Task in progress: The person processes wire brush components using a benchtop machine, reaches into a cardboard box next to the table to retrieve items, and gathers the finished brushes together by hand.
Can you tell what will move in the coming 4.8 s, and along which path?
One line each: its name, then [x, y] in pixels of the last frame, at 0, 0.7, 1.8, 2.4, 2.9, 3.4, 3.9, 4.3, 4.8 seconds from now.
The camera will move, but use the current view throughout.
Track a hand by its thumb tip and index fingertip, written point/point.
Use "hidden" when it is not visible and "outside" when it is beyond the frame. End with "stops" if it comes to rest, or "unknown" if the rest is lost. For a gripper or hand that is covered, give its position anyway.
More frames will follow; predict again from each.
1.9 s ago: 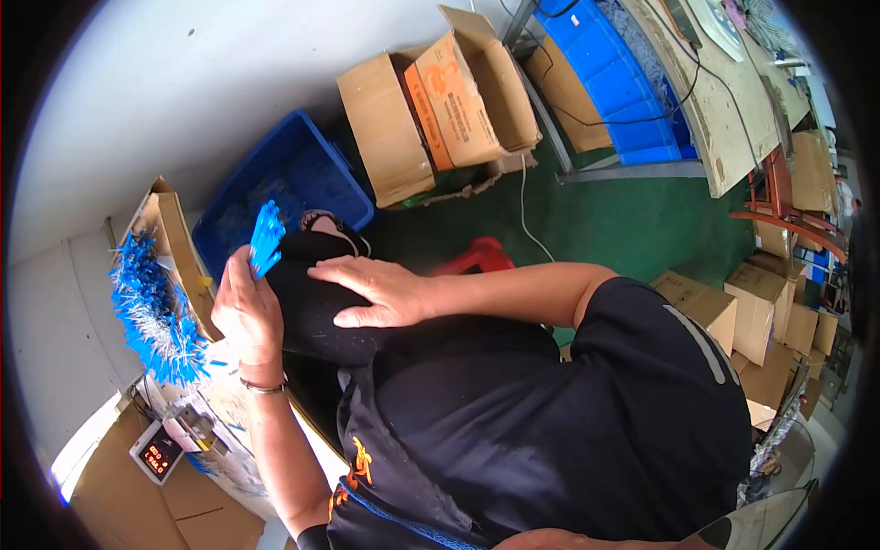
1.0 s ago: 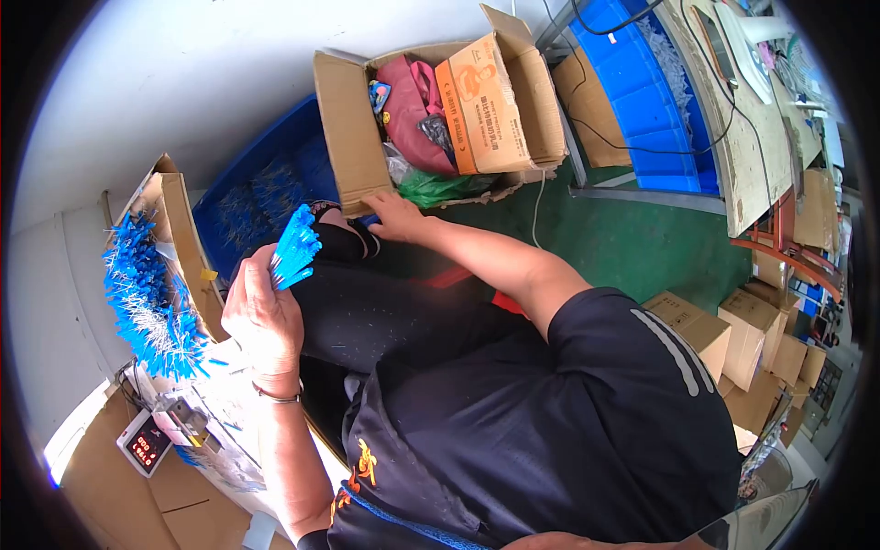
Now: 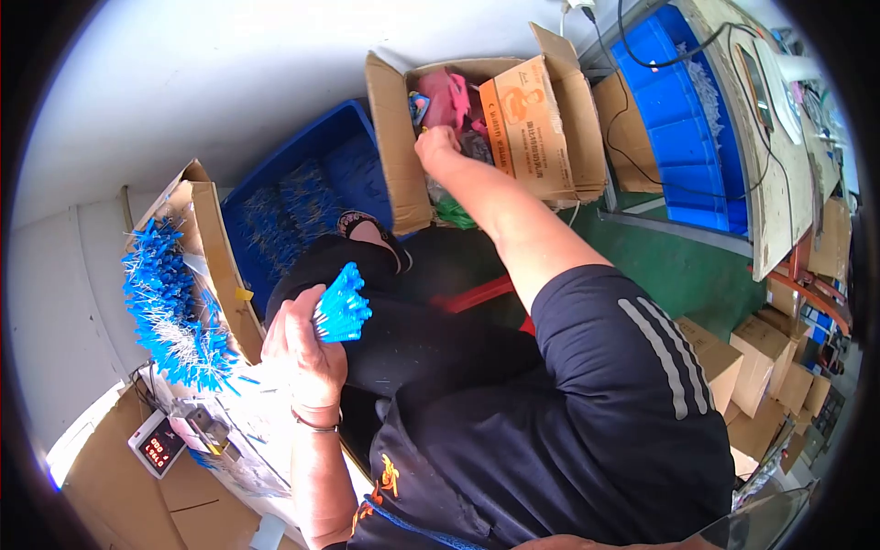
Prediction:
bunch of blue wire brushes: [340, 307] [320, 329] [301, 522] outside [311, 520] [297, 521] [327, 527] [289, 513] [331, 526]
patterned work glove: [418, 107] [436, 99] [299, 528] outside [314, 520] [305, 520] [334, 530] [293, 514] [335, 528]
left hand: [316, 304]/[313, 284] [311, 318]/[298, 291] [322, 526]/[309, 516] outside [323, 524]/[316, 523] [313, 526]/[305, 527] [342, 533]/[334, 534] [302, 518]/[296, 519] [344, 531]/[338, 532]
right hand: [435, 155]/[437, 152] [445, 124]/[443, 114] [314, 536]/[308, 532] [331, 511]/[329, 508] [317, 479]/[317, 475] [319, 475]/[318, 473] [322, 480]/[319, 479] [318, 472]/[317, 472] [322, 486]/[318, 487]

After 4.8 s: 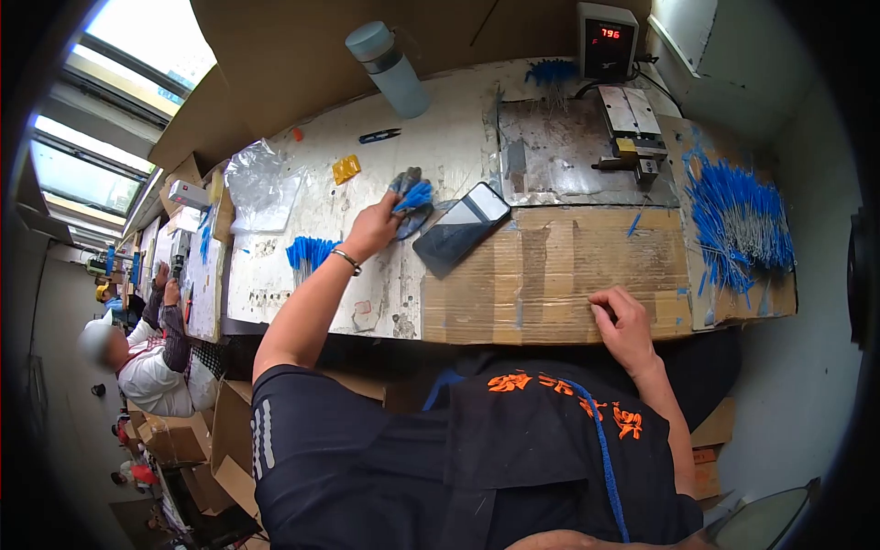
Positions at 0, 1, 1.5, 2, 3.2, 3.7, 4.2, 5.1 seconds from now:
bunch of blue wire brushes: [413, 198] [331, 147] [635, 264] [715, 340] [678, 350] [673, 355] [645, 349] [641, 346]
patterned work glove: [408, 203] [397, 184] stops
small yellow packet: [346, 168] [346, 158] [663, 311] [717, 434] [695, 436] [677, 437] hidden hidden
left hand: [400, 214]/[397, 201] [344, 164]/[338, 163] [640, 300]/[645, 290] [707, 364]/[703, 354] [672, 372]/[665, 368] [667, 376]/[659, 372] [636, 362]/[636, 363] [635, 363]/[635, 359]
right hand: [598, 306]/[597, 300] [605, 299]/[602, 295] [650, 334]/[671, 297] [716, 436]/[718, 427] [695, 436]/[692, 438] [680, 435]/[674, 433] [657, 395]/[651, 392] [669, 388]/[667, 388]

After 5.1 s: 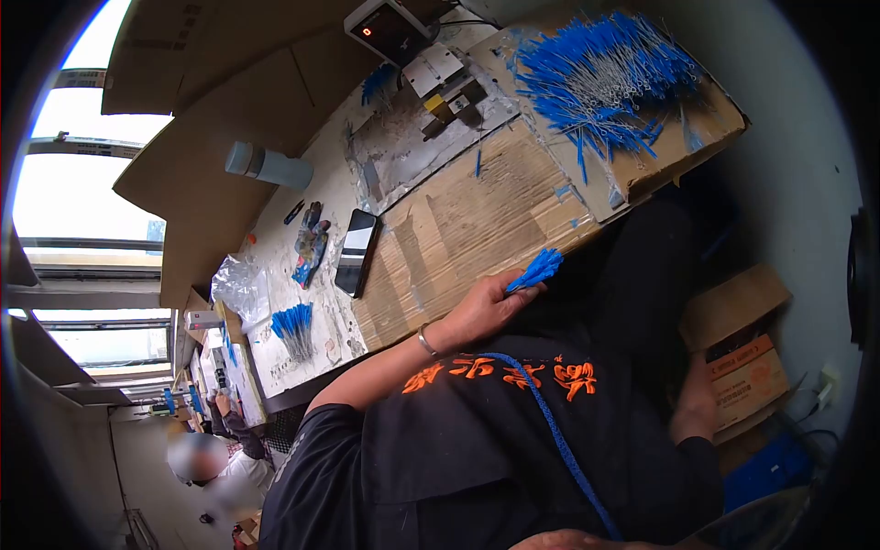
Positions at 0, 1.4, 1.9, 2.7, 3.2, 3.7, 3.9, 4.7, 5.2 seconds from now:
bunch of blue wire brushes: [535, 271] [309, 255] [281, 292] [262, 355] [266, 362] [320, 391] [299, 391] [338, 272] [367, 204]
left hand: [532, 292]/[540, 288] [308, 267]/[302, 263] [311, 271]/[311, 268] [208, 417]/[184, 396] [213, 407]/[218, 398] [250, 429]/[266, 418] [244, 429]/[261, 420] [222, 400]/[232, 390] [384, 190]/[406, 177]
right hand: [680, 289]/[681, 289] [709, 292]/[708, 284] [631, 231]/[623, 213] outside unknown

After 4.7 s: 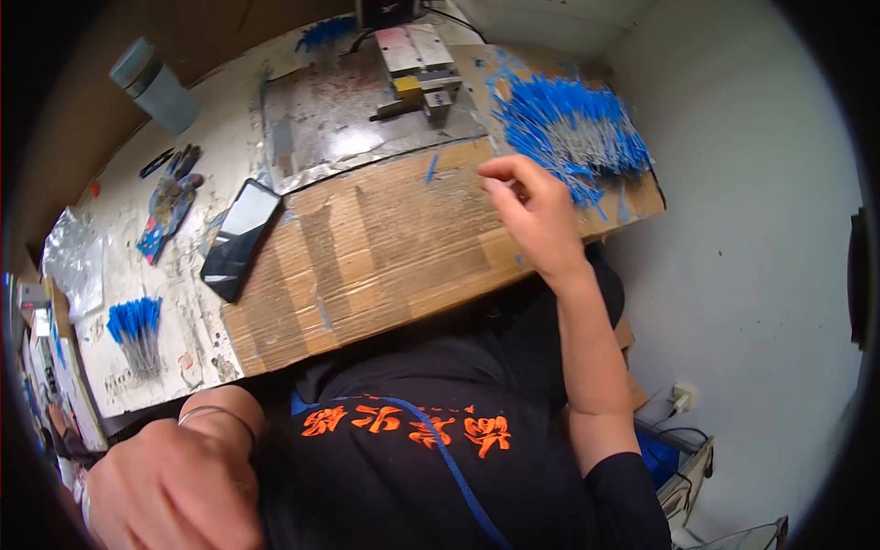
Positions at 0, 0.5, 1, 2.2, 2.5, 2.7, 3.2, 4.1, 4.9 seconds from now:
bunch of blue wire brushes: [260, 277] [310, 179] [334, 118] [363, 112] [387, 104] [400, 115] [405, 121] [370, 96] [379, 99]
single blue wire brush: [432, 168] [443, 167] [412, 157] [427, 113] hidden hidden hidden hidden hidden
left hand: outside [350, 168]/[374, 159] [357, 112]/[370, 113] [362, 122]/[364, 115] [371, 120]/[372, 111] [386, 124]/[382, 119] [385, 130]/[383, 122] [365, 117]/[360, 110] [368, 123]/[364, 111]
right hand: [496, 183]/[487, 174] [454, 151]/[449, 143] [447, 147]/[441, 140] [436, 132]/[439, 133] [464, 149]/[469, 146] [563, 157]/[566, 153] [561, 134]/[566, 133] [435, 136]/[439, 137] [432, 133]/[437, 135]

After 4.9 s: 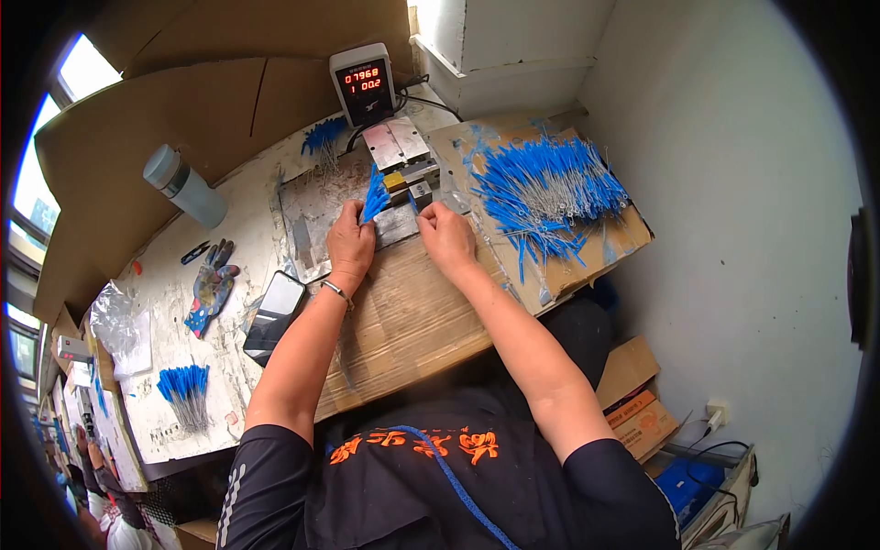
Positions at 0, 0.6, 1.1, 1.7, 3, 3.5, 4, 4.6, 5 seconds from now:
bunch of blue wire brushes: [373, 197] [392, 208] [376, 198] [366, 194] [369, 194] [383, 200] [393, 205] [370, 192] [379, 196]
single blue wire brush: hidden hidden hidden hidden hidden hidden [459, 176] [413, 206] hidden
right hand: [420, 219]/[425, 220] [510, 195]/[508, 193] [506, 196]/[507, 194] [439, 213]/[444, 207] [422, 219]/[426, 221] [499, 194]/[502, 190] [480, 202]/[483, 200] [427, 223]/[429, 223] [425, 222]/[428, 223]

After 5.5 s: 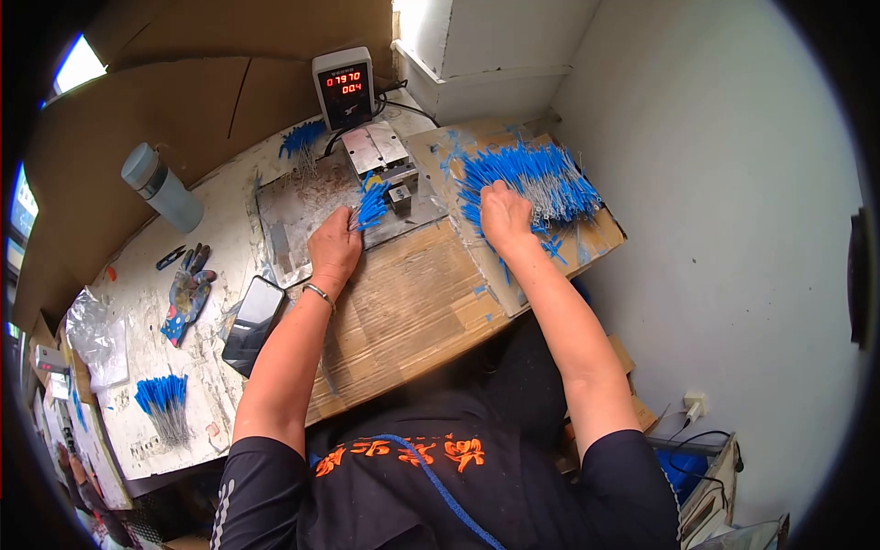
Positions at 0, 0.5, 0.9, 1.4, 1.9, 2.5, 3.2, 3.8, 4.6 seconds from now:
bunch of blue wire brushes: [369, 208] [356, 199] [340, 194] [348, 194] [368, 202] [374, 206] [356, 198] [349, 196] [344, 193]
single blue wire brush: hidden hidden hidden hidden hidden hidden [411, 205] [388, 242] [387, 216]
right hand: [491, 203]/[489, 201] [476, 198]/[479, 196] [403, 227]/[406, 228] [401, 221]/[402, 222] [477, 195]/[479, 191] [489, 191]/[490, 188] [434, 229]/[439, 226] [407, 265]/[412, 262] [399, 233]/[402, 234]

